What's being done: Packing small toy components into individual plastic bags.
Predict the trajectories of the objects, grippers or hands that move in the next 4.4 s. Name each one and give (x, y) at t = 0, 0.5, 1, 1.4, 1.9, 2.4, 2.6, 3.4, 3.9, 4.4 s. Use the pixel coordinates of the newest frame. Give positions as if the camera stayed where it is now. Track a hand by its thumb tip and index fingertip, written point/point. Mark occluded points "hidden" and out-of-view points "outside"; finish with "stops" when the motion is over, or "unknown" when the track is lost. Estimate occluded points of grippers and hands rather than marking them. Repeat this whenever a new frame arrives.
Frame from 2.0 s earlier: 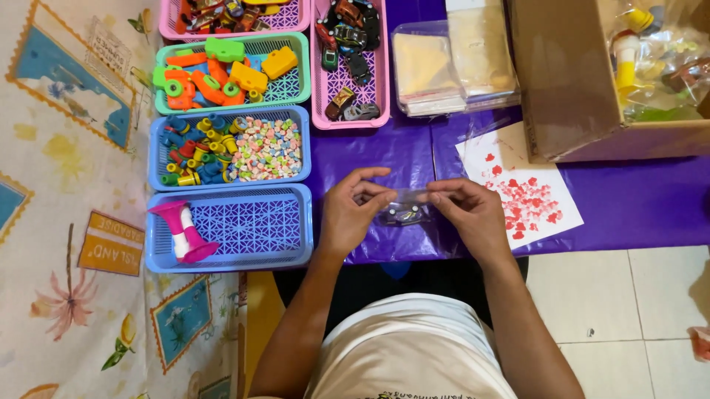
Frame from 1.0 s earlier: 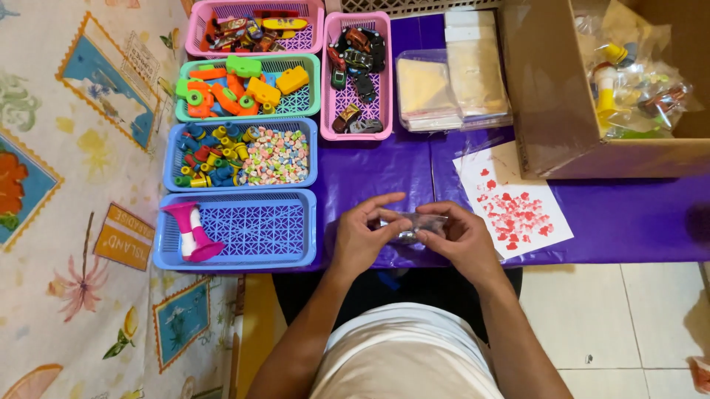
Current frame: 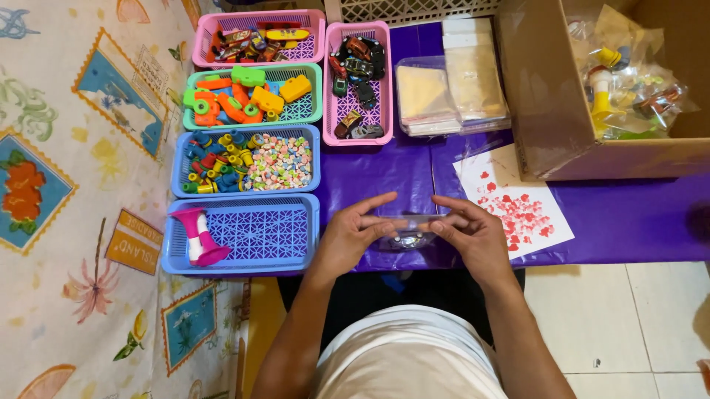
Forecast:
dark toy car in a clear plastic bag: (408, 235) (410, 233) (403, 233) (407, 233) (400, 239) (422, 241) (488, 210) (605, 80) (612, 71) (612, 71)
left hand: (394, 226)/(397, 194) (401, 244)/(389, 195) (395, 229)/(386, 193) (398, 231)/(389, 194) (397, 217)/(388, 189) (405, 218)/(396, 191) (385, 192)/(401, 191) (400, 203)/(402, 194) stops
right hand: (432, 227)/(435, 194) (427, 227)/(428, 204) (434, 231)/(426, 206) (431, 224)/(431, 203) (418, 245)/(419, 211) (431, 253)/(436, 224) (500, 224)/(529, 184) (595, 90)/(593, 74) (449, 122)/(433, 122) (434, 127)/(431, 126)

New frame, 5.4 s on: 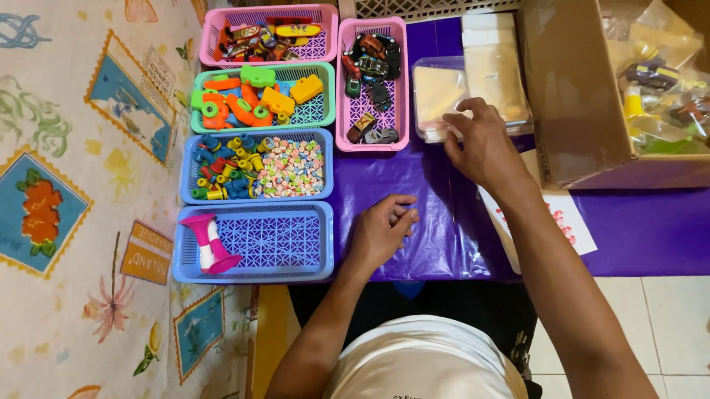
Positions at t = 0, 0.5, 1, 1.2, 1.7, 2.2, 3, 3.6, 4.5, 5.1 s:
empty clear plastic bag: hidden (441, 103) (431, 161) (423, 227) (416, 234) (416, 232) (444, 249) (424, 252) (419, 254) (413, 255)
left hand: (415, 214)/(418, 202) (415, 215)/(419, 202) (413, 213)/(376, 170) (425, 236)/(397, 180) (417, 239)/(402, 206) (416, 240)/(403, 206) (421, 254)/(435, 231) (423, 270)/(430, 229) (419, 273)/(435, 229) (417, 264)/(431, 231)
right hand: (448, 133)/(445, 122) (450, 137)/(453, 133) (441, 172)/(451, 167) (442, 213)/(446, 197) (436, 227)/(439, 210) (434, 239)/(442, 223) (446, 251)/(448, 254) (444, 265)/(443, 262) (434, 272)/(422, 265) (422, 280)/(415, 267)

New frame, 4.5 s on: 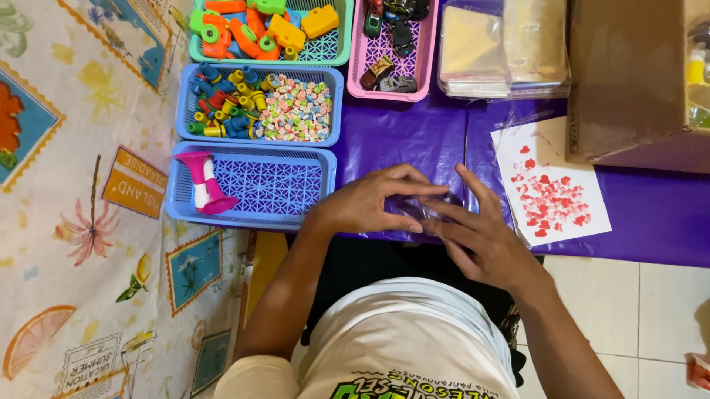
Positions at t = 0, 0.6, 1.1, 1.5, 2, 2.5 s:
empty clear plastic bag: (422, 213) (415, 214) (404, 215) (425, 209) (428, 202) (424, 197)
left hand: (420, 233)/(443, 188) (419, 224)/(438, 190) (412, 217)/(432, 185) (419, 200)/(432, 172) (421, 194)/(435, 159) (407, 188)/(431, 153)
right hand: (436, 234)/(423, 225) (422, 241)/(416, 227) (421, 239)/(406, 221) (448, 229)/(440, 209) (467, 211)/(462, 197) (451, 201)/(446, 186)

